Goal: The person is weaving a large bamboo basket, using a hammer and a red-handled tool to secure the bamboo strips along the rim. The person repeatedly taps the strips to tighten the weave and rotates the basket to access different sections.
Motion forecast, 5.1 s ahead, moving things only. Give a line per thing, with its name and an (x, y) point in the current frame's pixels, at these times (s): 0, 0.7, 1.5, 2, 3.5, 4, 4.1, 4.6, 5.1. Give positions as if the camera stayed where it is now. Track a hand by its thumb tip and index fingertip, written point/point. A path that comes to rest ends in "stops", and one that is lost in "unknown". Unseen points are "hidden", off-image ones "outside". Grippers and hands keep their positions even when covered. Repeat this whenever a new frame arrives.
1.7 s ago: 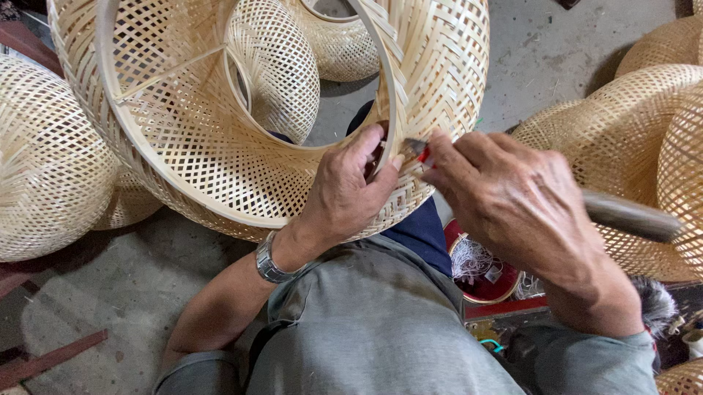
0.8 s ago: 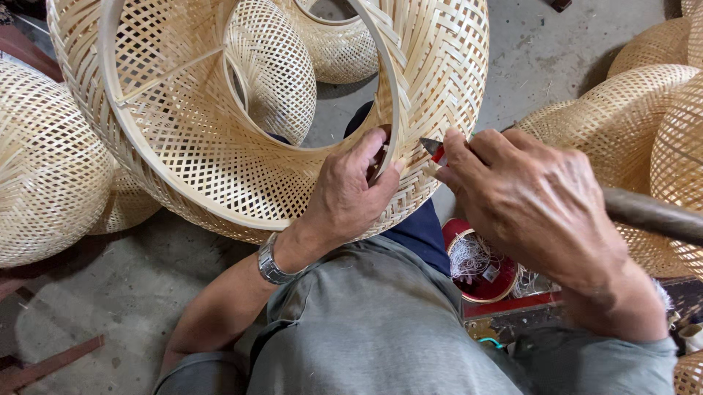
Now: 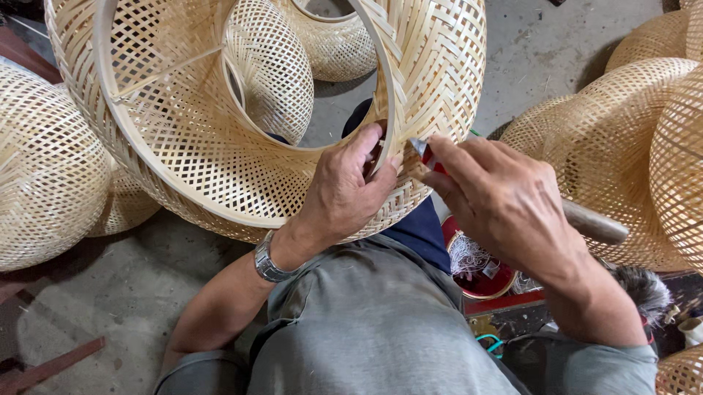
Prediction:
wooden-handled knife with red band: (516, 189) (488, 200) (472, 204) (514, 213) (509, 205) (507, 198) (512, 202) (482, 198) (467, 192)
left hand: (398, 157)/(399, 128) (396, 158)/(396, 134) (389, 160)/(390, 132) (395, 163)/(396, 134) (401, 153)/(398, 138) (394, 153)/(393, 135) (395, 153)/(396, 132) (394, 151)/(393, 134) (393, 153)/(387, 140)
right hand: (428, 181)/(437, 145) (413, 205)/(418, 144) (428, 190)/(435, 175) (413, 191)/(434, 151) (427, 188)/(438, 143) (425, 185)/(435, 136) (427, 186)/(437, 136) (416, 187)/(422, 141) (415, 187)/(431, 138)

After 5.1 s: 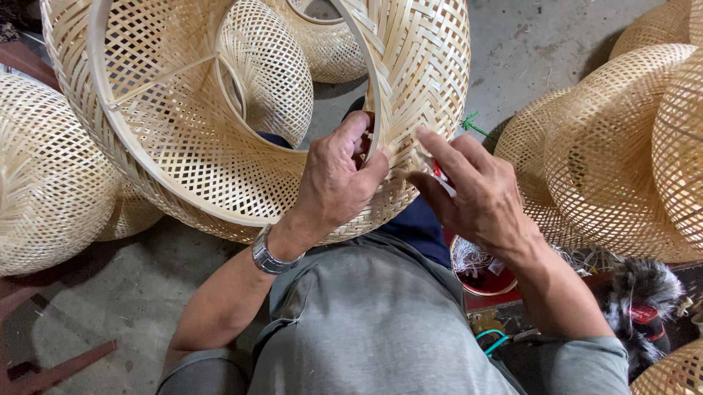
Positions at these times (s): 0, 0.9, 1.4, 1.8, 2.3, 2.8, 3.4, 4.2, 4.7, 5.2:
large woven bamboo basket: (256, 84) (259, 78) (261, 77) (265, 73) (298, 50) (295, 41) (313, 35) (309, 36) stops
wooden-handled knife with red band: (461, 184) (463, 163) (490, 138) (475, 113) (476, 132) (505, 155) (495, 171) (492, 183) (482, 164) (481, 161)
left hand: (387, 149)/(382, 137) (387, 149)/(383, 141) (385, 144)/(381, 118) (378, 125)/(367, 112) (371, 82)/(356, 50) (375, 82)/(338, 26) (386, 91)/(350, 38) (405, 108)/(356, 52) (405, 108)/(358, 54) (408, 112)/(364, 60)
right hand: (410, 182)/(424, 132) (405, 170)/(407, 124) (443, 124)/(480, 68) (411, 130)/(469, 53) (400, 139)/(492, 49) (509, 118)/(512, 79) (464, 149)/(491, 112) (449, 175)/(471, 110) (431, 150)/(447, 92) (432, 154)/(444, 100)

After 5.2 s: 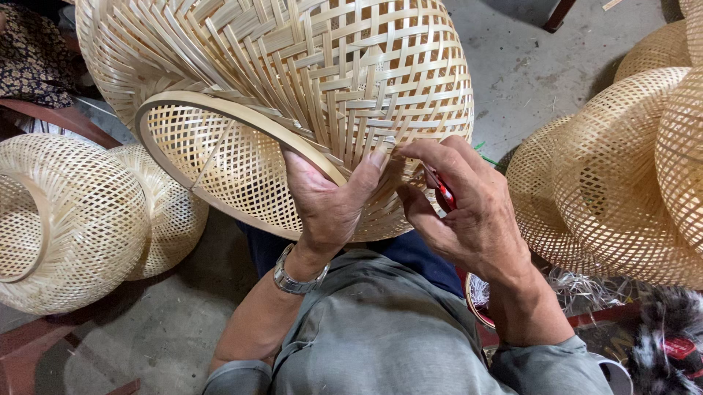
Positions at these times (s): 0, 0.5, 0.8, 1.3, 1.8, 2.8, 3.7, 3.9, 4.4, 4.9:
large woven bamboo basket: (279, 99) (277, 101) (277, 100) (274, 106) (272, 108) (290, 118) (292, 118) (293, 118) (295, 116) (298, 116)
wooden-handled knife with red band: (448, 201) (452, 204) (447, 210) (440, 221) (474, 211) (497, 164) (506, 184) (540, 192) (514, 202) (505, 212)
left hand: (379, 157)/(335, 116) (368, 151)/(323, 109) (372, 149)/(330, 112) (370, 144)/(338, 116) (364, 137)/(320, 108) (381, 161)/(342, 114) (377, 155)/(347, 110) (377, 154)/(346, 111) (382, 159)/(352, 118) (381, 163)/(333, 115)
right hand: (405, 195)/(406, 148) (404, 195)/(407, 143) (404, 199)/(401, 149) (403, 207)/(404, 158) (452, 199)/(442, 170) (421, 216)/(408, 161) (438, 207)/(434, 138) (457, 199)/(462, 136) (405, 237)/(405, 169) (398, 238)/(399, 166)

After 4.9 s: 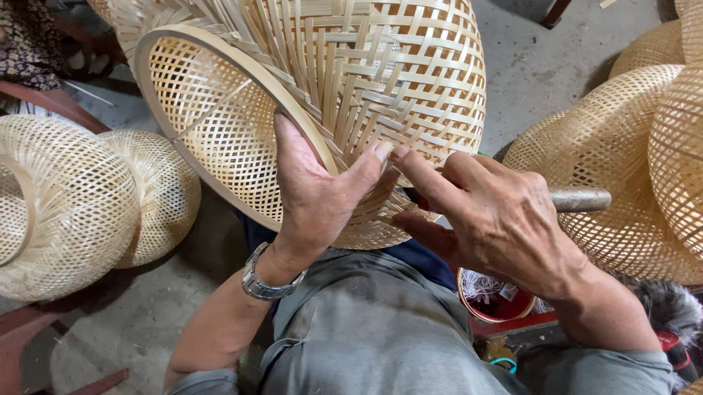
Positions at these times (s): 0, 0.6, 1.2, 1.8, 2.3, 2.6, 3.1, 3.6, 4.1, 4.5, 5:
large woven bamboo basket: (301, 94) (319, 99) (311, 100) (305, 102) (305, 99) (299, 103) (288, 108) (284, 110) (280, 113) stops
wooden-handled knife with red band: (505, 199) (512, 193) (519, 179) (520, 174) (511, 181) (569, 193) (546, 169) (551, 168) (525, 150) (533, 119) (529, 102)
left hand: (383, 146)/(336, 96) (386, 145)/(329, 105) (385, 149)/(330, 103) (380, 147)/(319, 102) (380, 146)/(319, 100) (383, 151)/(321, 109) (382, 160)/(319, 117) stops
right hand: (397, 224)/(401, 150) (401, 225)/(408, 155) (429, 203)/(414, 155) (427, 205)/(408, 147) (435, 195)/(429, 146) (461, 191)/(476, 170) (438, 169)/(453, 161) (441, 175)/(475, 163) (423, 154)/(426, 138) (439, 144)/(422, 131) (442, 130)/(422, 124)

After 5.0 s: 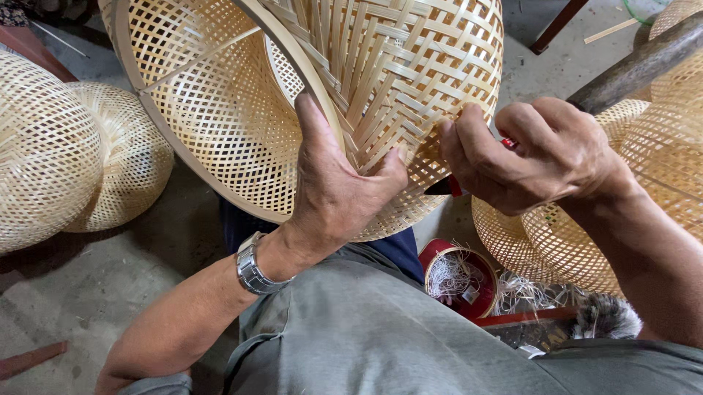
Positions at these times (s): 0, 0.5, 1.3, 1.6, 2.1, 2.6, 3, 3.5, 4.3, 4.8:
large woven bamboo basket: (304, 83) (312, 78) (320, 76) (320, 76) (320, 76) (325, 80) (330, 81) (330, 81) (330, 74) (294, 68)
wooden-handled knife with red band: (560, 113) (567, 115) (530, 166) (502, 194) (555, 148) (556, 138) (514, 158) (514, 159) (505, 170) (466, 204)
left hand: (401, 152)/(349, 95) (406, 151)/(351, 89) (392, 155)/(375, 88) (403, 161)/(378, 85) (400, 159)/(373, 72) (398, 165)/(367, 69) (397, 167)/(374, 74) (397, 167)/(380, 81) (385, 127)/(386, 73) (392, 128)/(373, 108)
right hand: (466, 129)/(449, 119) (453, 130)/(448, 117) (447, 159)/(464, 128) (434, 186)/(459, 150) (466, 145)/(459, 126) (456, 150)/(461, 124) (449, 164)/(439, 143) (455, 166)/(440, 151) (491, 158)/(502, 98) (487, 132)/(463, 127)

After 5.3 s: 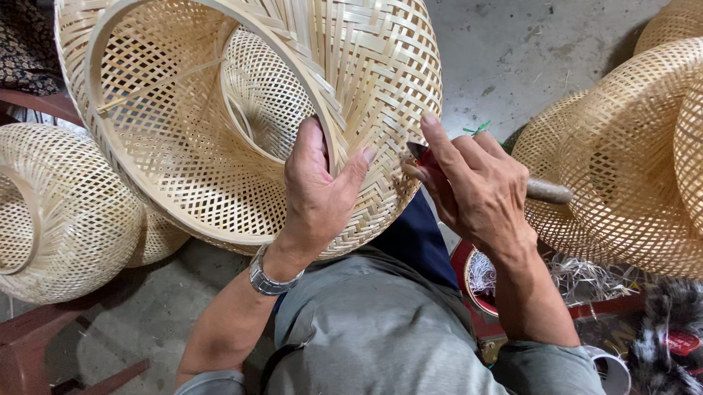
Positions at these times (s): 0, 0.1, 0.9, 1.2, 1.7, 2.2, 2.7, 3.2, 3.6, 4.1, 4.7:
large woven bamboo basket: (250, 104) (253, 104) (241, 111) (265, 115) (221, 109) (223, 101) (215, 105) (213, 106) (217, 108) (225, 112) (220, 107)
wooden-handled knife with red band: (489, 173) (492, 170) (471, 176) (460, 156) (446, 157) (469, 154) (459, 153) (459, 156) (475, 136) (480, 127) (471, 178)
left hand: (372, 146)/(352, 128) (372, 149)/(352, 126) (360, 155)/(345, 120) (350, 145)/(332, 93) (341, 136)/(320, 109) (339, 129)/(316, 96) (341, 131)/(320, 100) (341, 131)/(317, 97) (341, 135)/(319, 105) (335, 136)/(318, 107) (323, 127)/(306, 103)
right hand: (412, 170)/(430, 115) (410, 169)/(424, 110) (480, 113)/(470, 73) (433, 138)/(452, 81) (430, 99)/(431, 58) (402, 156)/(414, 101) (385, 161)/(386, 88) (385, 163)/(391, 90) (394, 156)/(374, 86) (410, 147)/(358, 129) (409, 202)/(375, 199)

